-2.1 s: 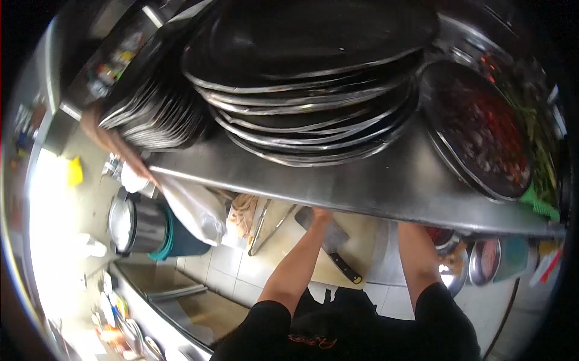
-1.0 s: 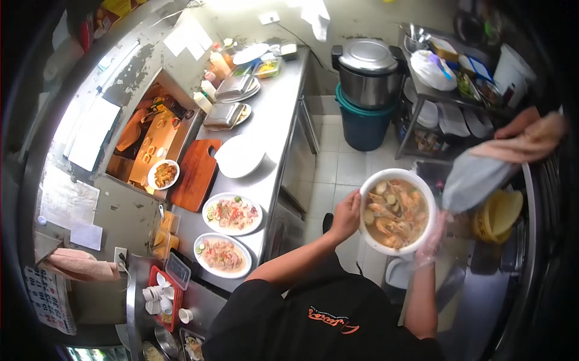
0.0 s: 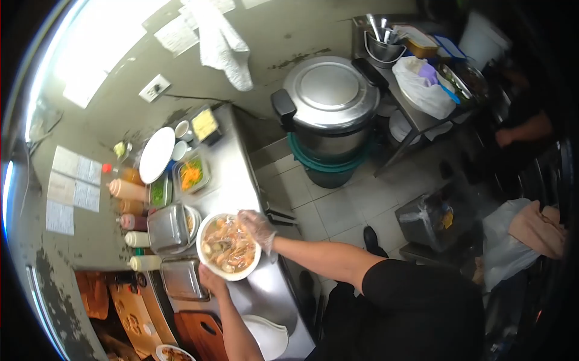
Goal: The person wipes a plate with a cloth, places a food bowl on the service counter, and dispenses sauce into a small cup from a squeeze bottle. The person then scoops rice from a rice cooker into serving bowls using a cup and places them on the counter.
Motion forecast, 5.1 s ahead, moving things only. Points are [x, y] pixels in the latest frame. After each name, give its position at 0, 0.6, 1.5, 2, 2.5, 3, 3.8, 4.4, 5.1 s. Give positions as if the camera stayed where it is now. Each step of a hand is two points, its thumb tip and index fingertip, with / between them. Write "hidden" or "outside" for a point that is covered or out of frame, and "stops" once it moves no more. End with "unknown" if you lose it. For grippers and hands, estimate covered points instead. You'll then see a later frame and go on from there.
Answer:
round white plate: hidden hidden hidden hidden [341, 188] [306, 174] [437, 343] [499, 284] [497, 332]
peach cloth: [540, 228] [540, 228] [540, 228] [540, 228] [540, 228] [540, 228] [540, 228] hidden [484, 300]
left hand: [202, 265]/[204, 259] [376, 177]/[371, 176] [397, 117]/[394, 119] [393, 113]/[393, 116] [336, 197]/[334, 199] [306, 202]/[305, 193] [452, 348]/[442, 351] [516, 249]/[508, 252] [519, 279]/[511, 289]
right hand: [237, 215]/[237, 215] [390, 187]/[398, 192] [426, 169]/[425, 172] [430, 175]/[427, 174] [389, 172]/[378, 171] [305, 144]/[296, 145] outside unknown

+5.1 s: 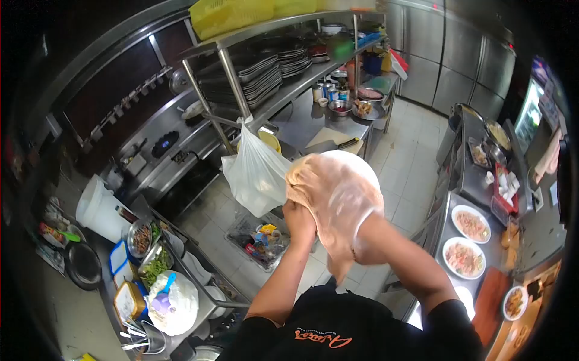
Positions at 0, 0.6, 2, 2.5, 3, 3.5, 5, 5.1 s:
round white plate: [348, 176] [314, 205] [357, 180] [373, 151] [413, 150] [467, 274] [496, 348] [496, 348]
peach cloth: [327, 203] [346, 208] [362, 218] [376, 196] [446, 183] [441, 311] outside outside
left hand: [300, 189]/[310, 188] [322, 177]/[323, 175] [354, 176]/[356, 173] [345, 157]/[343, 160] [401, 131]/[403, 132] [460, 252]/[458, 255] [507, 317]/[500, 319] [496, 285]/[492, 287]
right hand: [321, 205]/[309, 169] [330, 184]/[321, 162] [385, 193]/[394, 186] [389, 168]/[410, 164] [444, 151]/[449, 135] [464, 298]/[463, 299] outside [444, 347]/[447, 348]

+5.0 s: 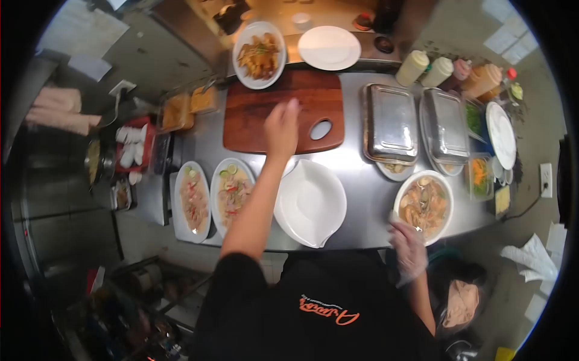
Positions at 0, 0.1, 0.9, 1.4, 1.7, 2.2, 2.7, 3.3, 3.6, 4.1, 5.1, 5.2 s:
peach cloth: [461, 303] [461, 303] [457, 302] [436, 297] [456, 278] [487, 245] [485, 239] [447, 271] [403, 288] [417, 260] [415, 278] [418, 280]
left hand: [293, 103]/[297, 110] [251, 179]/[256, 180] [364, 218]/[357, 218] [423, 298]/[424, 294] [452, 303]/[450, 302] [405, 226]/[399, 215] [398, 223]/[389, 207] [397, 227]/[389, 218] [394, 258]/[398, 252] [420, 176]/[426, 175] [406, 274]/[406, 268] [409, 265]/[408, 260]
right hand: [397, 233]/[394, 224] [368, 218]/[367, 202] [459, 304]/[468, 304] [433, 304]/[440, 297] [449, 307]/[445, 295] [471, 194]/[464, 187] [449, 191]/[445, 185] [411, 267]/[411, 258] [400, 263]/[401, 252] [389, 269]/[389, 259] [393, 280]/[407, 263] [393, 281]/[398, 267]

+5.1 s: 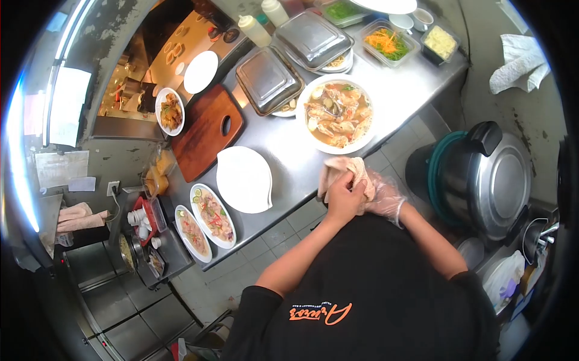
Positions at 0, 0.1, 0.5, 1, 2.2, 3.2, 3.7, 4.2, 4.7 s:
white bowl of shrimp soup: [337, 114] [337, 114] [337, 114] [337, 114] [273, 96] [184, 71] [177, 68] [171, 59] hidden
peach cloth: [344, 177] [348, 178] [385, 138] [509, 184] [496, 179] stops
left hand: [363, 183]/[359, 178] [344, 171]/[343, 167] [382, 174]/[382, 166] [295, 140]/[299, 142] [236, 115]/[245, 108] [171, 89]/[178, 85] [170, 84]/[176, 81] [236, 95]/[225, 92] [454, 188]/[464, 191]
right hand: [361, 199]/[361, 173] [363, 201]/[362, 183] [397, 125]/[396, 123] [519, 172]/[528, 174] [323, 61]/[327, 64] [206, 40]/[208, 48] [192, 41]/[198, 46] [224, 67]/[224, 63] [424, 290]/[463, 262]

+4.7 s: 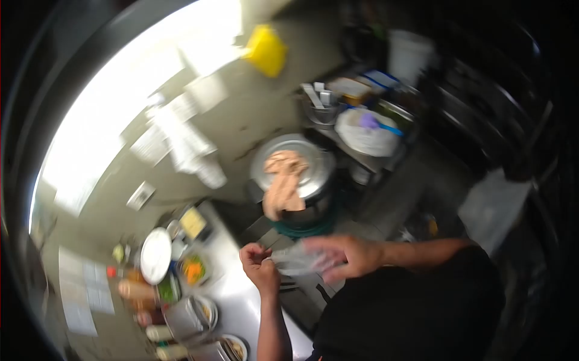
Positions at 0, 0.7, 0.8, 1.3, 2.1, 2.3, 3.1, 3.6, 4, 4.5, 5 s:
yellow glove packet: [265, 51] [265, 51] [265, 51] [264, 52] [264, 47] [263, 46] [278, 27] [278, 27] [278, 27] [268, 33] [269, 38]
clear plastic glove: hidden hidden hidden hidden hidden [283, 44] [343, 59] [339, 67] [305, 39] [277, 36] [280, 43]
clear plastic glove: hidden hidden hidden hidden hidden hidden [333, 52] [313, 62] [302, 89] [281, 85] [283, 87]
left hand: [268, 257]/[266, 252] [377, 148]/[376, 141] [342, 109]/[328, 94] [261, 57]/[258, 56] [256, 54]/[250, 54] [253, 55]/[248, 55] [329, 51]/[324, 52] [310, 64]/[305, 65] [278, 73]/[274, 82] [261, 59]/[258, 65] [263, 58]/[259, 62]
right hand: [327, 277]/[307, 247] [434, 181]/[434, 174] [427, 153]/[431, 152] [275, 40]/[274, 40] [278, 42]/[282, 39] [287, 28]/[292, 27] [347, 37]/[349, 37] [354, 38]/[357, 31] [320, 36]/[322, 34] [277, 34]/[272, 38] [280, 44]/[281, 46]

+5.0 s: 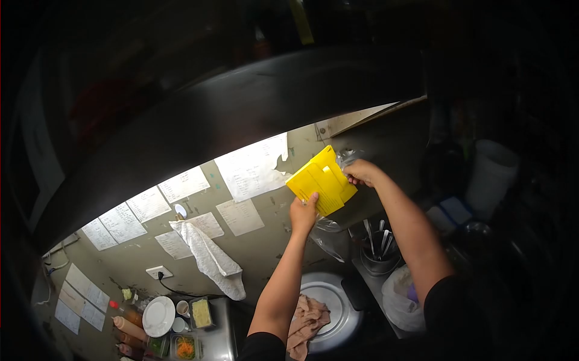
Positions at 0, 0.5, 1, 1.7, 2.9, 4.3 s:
clear plastic glove: [348, 160] [344, 161] [349, 163] [414, 219] stops
clear plastic glove: [330, 238] [333, 238] [333, 236] [356, 247] [440, 296] hidden
left hand: [316, 193]/[311, 194] [318, 195]/[315, 196] [317, 196]/[314, 197] [353, 248]/[352, 228] [443, 291]/[441, 295] [500, 318]/[498, 317]
right hand: [344, 172]/[344, 175] [340, 162]/[340, 172] [353, 151]/[345, 162] [359, 259]/[362, 242] [440, 302]/[446, 301] [513, 291]/[504, 284]

